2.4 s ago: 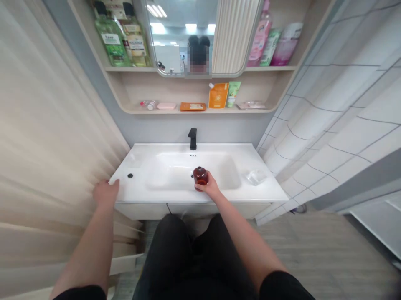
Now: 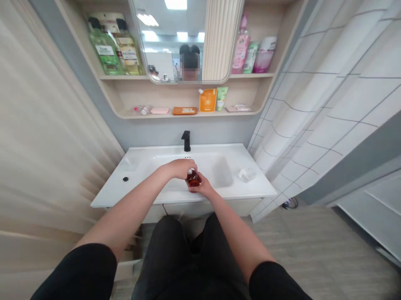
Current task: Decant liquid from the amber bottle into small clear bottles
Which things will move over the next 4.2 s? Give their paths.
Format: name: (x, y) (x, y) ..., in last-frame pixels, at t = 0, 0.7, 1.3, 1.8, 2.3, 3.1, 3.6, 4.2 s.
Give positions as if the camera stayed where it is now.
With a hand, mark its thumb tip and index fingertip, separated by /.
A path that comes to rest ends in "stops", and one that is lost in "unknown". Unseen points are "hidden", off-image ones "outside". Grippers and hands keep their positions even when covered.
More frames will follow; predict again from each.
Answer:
left hand: (188, 176)/(196, 173) (194, 173)/(193, 167) (195, 170)/(190, 169) (195, 169)/(190, 165) (193, 172)/(191, 168) (192, 176)/(192, 176) (194, 173)/(195, 170) (194, 175)/(195, 171)

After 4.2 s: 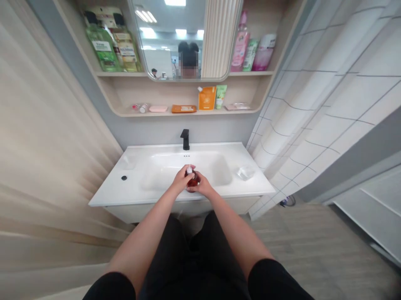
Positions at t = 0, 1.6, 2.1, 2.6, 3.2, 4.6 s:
amber bottle: (194, 181) (118, 182) (115, 183) stops
white pump top with tube: (189, 171) (102, 171) (97, 166) (118, 151) (194, 160) (197, 180)
small clear bottle: (244, 173) (244, 173) (244, 173) (243, 172) (198, 183) (201, 192)
left hand: (194, 173)/(194, 169) (112, 169)/(104, 173) (107, 163)/(102, 169) (126, 151)/(121, 152) (198, 162)/(195, 160) (197, 184)/(203, 178)
right hand: (188, 189)/(190, 174) (209, 188)/(208, 181) (242, 176)/(259, 167) (238, 174)/(248, 168) (196, 190)/(200, 175) (193, 196)/(197, 179)

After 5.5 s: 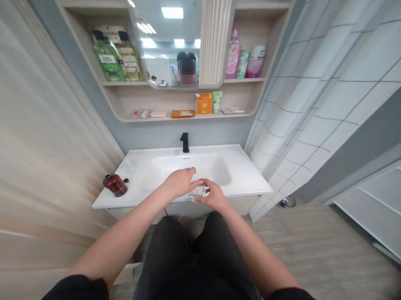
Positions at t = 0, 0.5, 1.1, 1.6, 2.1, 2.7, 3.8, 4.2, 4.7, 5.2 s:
white pump top with tube: hidden hidden (194, 184) (197, 191) (252, 168) (248, 159) stops
small clear bottle: (199, 193) (199, 193) (198, 193) (198, 202) (248, 173) (243, 164) stops
small clear bottle: (130, 167) (130, 167) (130, 167) (130, 167) (130, 167) (130, 167) (170, 172) (184, 174) (190, 181) (191, 181)
white pump top with tube: (127, 163) (127, 163) (127, 163) (127, 163) (127, 163) (127, 163) (168, 168) (182, 171) (187, 177) (186, 176)
left hand: (200, 183)/(196, 177) (197, 186)/(193, 183) (196, 191)/(199, 180) (199, 195)/(197, 194) (170, 186)/(169, 184) (170, 187)/(168, 188) unknown
right hand: (194, 198)/(197, 181) (193, 199)/(195, 183) (193, 201)/(195, 184) (198, 206)/(197, 189) (244, 174)/(256, 170) (242, 162)/(257, 160) (209, 184)/(209, 184) (202, 186)/(201, 178) (191, 189)/(190, 177) (188, 191)/(188, 175)

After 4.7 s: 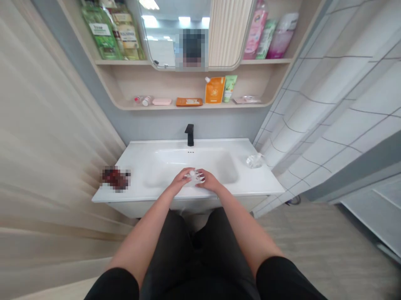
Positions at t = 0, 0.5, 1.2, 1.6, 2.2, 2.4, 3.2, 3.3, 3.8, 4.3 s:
white pump top with tube: (192, 174) (192, 174) (191, 173) (191, 172) (191, 174) (190, 173) (182, 167) (181, 168) (142, 163) (140, 164)
left hand: (192, 178)/(194, 171) (193, 177)/(192, 174) (194, 180)/(191, 171) (195, 180)/(191, 171) (194, 180)/(192, 170) (193, 178)/(192, 172) (184, 169)/(183, 166) (182, 169)/(180, 167) (144, 165)/(143, 162) (144, 168)/(142, 165)

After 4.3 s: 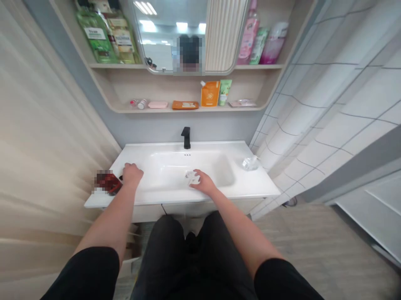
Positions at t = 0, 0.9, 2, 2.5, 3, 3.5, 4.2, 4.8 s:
amber bottle: (109, 182) (108, 182) (176, 173) (178, 175) (177, 176) (176, 175) stops
left hand: (139, 171)/(138, 169) (121, 181)/(100, 179) (179, 180)/(175, 167) (177, 181)/(178, 169) (175, 180)/(179, 169) stops

